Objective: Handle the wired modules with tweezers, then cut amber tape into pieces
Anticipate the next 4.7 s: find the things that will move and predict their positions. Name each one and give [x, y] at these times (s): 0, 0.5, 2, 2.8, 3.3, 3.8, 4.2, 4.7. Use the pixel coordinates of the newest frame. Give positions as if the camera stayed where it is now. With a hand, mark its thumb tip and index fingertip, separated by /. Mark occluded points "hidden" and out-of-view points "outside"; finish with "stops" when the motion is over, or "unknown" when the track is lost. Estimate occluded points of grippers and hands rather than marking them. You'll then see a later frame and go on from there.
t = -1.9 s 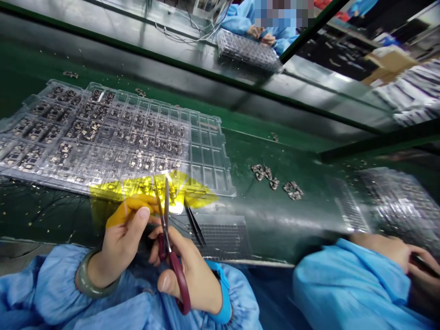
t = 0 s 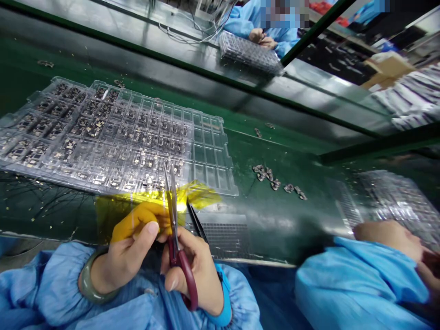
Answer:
red-handled scissors: [175, 237] [179, 239] [160, 247] [164, 246] [164, 246] [165, 245] [165, 243] [168, 242]
amber tape sheet: [155, 211] [158, 214] [153, 199] [156, 197] [155, 197] [156, 202] [156, 203] [160, 208]
left hand: [153, 222]/[167, 218] [157, 228]/[169, 232] [140, 206]/[147, 213] [143, 207]/[149, 211] [141, 208]/[149, 204] [146, 212]/[155, 216] [147, 215]/[156, 220] [153, 224]/[164, 224]
right hand: [167, 295]/[157, 244] [174, 297]/[152, 234] [150, 321]/[147, 248] [156, 307]/[148, 244] [149, 300]/[151, 250] [151, 302]/[151, 247] [149, 297]/[151, 249] [153, 295]/[152, 248]

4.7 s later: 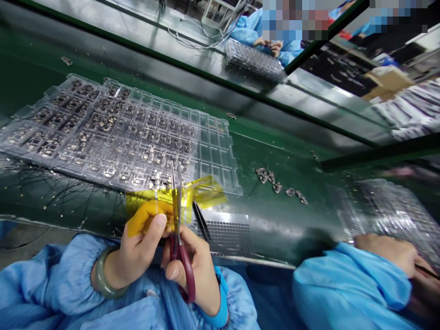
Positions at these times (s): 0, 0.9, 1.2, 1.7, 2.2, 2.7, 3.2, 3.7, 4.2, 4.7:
red-handled scissors: [177, 234] [177, 230] [178, 230] [179, 231] [180, 236] [168, 244] [168, 238] [169, 236] [172, 234] [172, 231]
amber tape sheet: [170, 202] [170, 202] [171, 202] [171, 204] [172, 203] [174, 188] [174, 189] [173, 187] [176, 192] [177, 193]
left hand: [163, 216]/[173, 218] [163, 215]/[171, 216] [163, 216]/[171, 214] [164, 217]/[174, 218] [148, 207]/[148, 218] [147, 197]/[149, 197] [150, 197]/[154, 195] [148, 194]/[153, 193] [155, 201]/[161, 205] [156, 205]/[163, 209]
right hand: [167, 279]/[160, 240] [166, 272]/[161, 238] [166, 271]/[163, 242] [164, 271]/[163, 241] [178, 298]/[161, 236] [159, 308]/[153, 239] [158, 291]/[153, 236] [150, 282]/[156, 242] [163, 282]/[156, 237] [153, 283]/[157, 238]

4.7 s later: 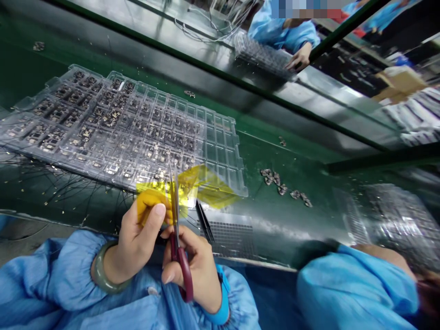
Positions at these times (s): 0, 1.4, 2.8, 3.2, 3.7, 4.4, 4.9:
red-handled scissors: [176, 233] [183, 232] [180, 242] [190, 241] [193, 228] [185, 239] [176, 243]
amber tape sheet: [182, 193] [191, 199] [191, 189] [188, 193] [190, 198] [191, 190] [189, 187]
left hand: [161, 205]/[167, 209] [167, 213]/[174, 218] [161, 196]/[166, 202] [159, 201]/[166, 209] [165, 216]/[180, 214] [157, 196]/[166, 193] [162, 196]/[167, 200]
right hand: [157, 287]/[160, 239] [175, 277]/[162, 235] [176, 298]/[159, 237] [196, 294]/[166, 240] [193, 268]/[168, 232] [186, 292]/[164, 235] [175, 302]/[162, 241]

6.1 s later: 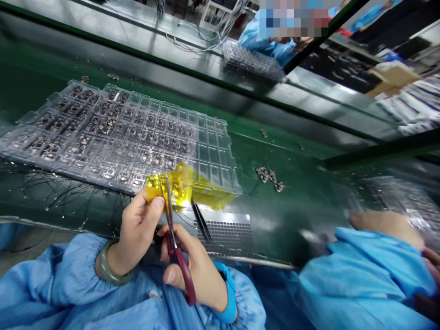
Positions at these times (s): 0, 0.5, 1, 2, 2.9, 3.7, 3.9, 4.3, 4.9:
red-handled scissors: [172, 237] [171, 232] [172, 233] [176, 237] [176, 232] [184, 233] [184, 234] [182, 233] [181, 232]
amber tape sheet: [181, 187] [179, 187] [180, 186] [183, 193] [181, 193] [190, 194] stops
left hand: [161, 198]/[166, 201] [159, 196]/[165, 200] [160, 200]/[165, 206] [169, 215]/[173, 220] [167, 219]/[166, 213] [166, 217]/[166, 237] [165, 218]/[167, 237] [165, 220]/[167, 238] [158, 221]/[166, 237]
right hand: [165, 282]/[157, 236] [160, 281]/[159, 240] [163, 282]/[159, 240] [167, 285]/[160, 242] [164, 294]/[167, 247] [181, 274]/[171, 246] [178, 275]/[169, 244] [176, 271]/[168, 241] [175, 269]/[166, 240]

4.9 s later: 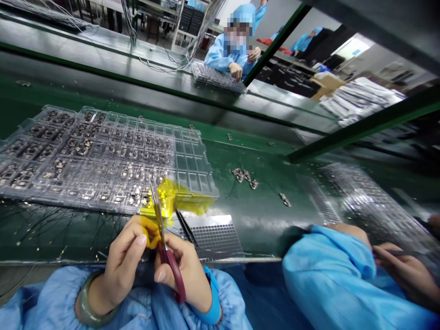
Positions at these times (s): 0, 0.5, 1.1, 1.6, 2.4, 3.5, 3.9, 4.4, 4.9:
red-handled scissors: [163, 241] [163, 243] [154, 253] [152, 252] [151, 248] [150, 248] [152, 252] stops
amber tape sheet: [168, 202] [166, 201] [161, 194] [161, 194] [160, 195] [160, 195] [159, 196] stops
left hand: [141, 234]/[149, 249] [137, 225]/[143, 239] [137, 215]/[140, 230] [137, 216]/[141, 229] [136, 214]/[140, 231] [136, 221]/[144, 237] [131, 213]/[136, 224] [134, 216]/[138, 230] [137, 223]/[139, 240]
right hand: [155, 279]/[150, 253] [162, 291]/[147, 252] [147, 311]/[139, 257] [140, 300]/[138, 254] [128, 301]/[139, 259] [137, 304]/[138, 260] [138, 312]/[140, 268] [136, 311]/[139, 265] [139, 304]/[139, 264]

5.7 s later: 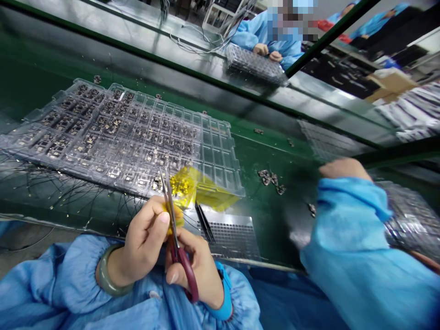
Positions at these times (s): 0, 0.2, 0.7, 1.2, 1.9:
amber tape sheet: [186, 190] [186, 187] [17, 105] outside outside
left hand: [165, 212]/[171, 230] [163, 210]/[168, 225] outside [101, 137]/[93, 116] [179, 191]/[168, 197]
right hand: [168, 285]/[158, 248] [172, 296]/[159, 248] unknown

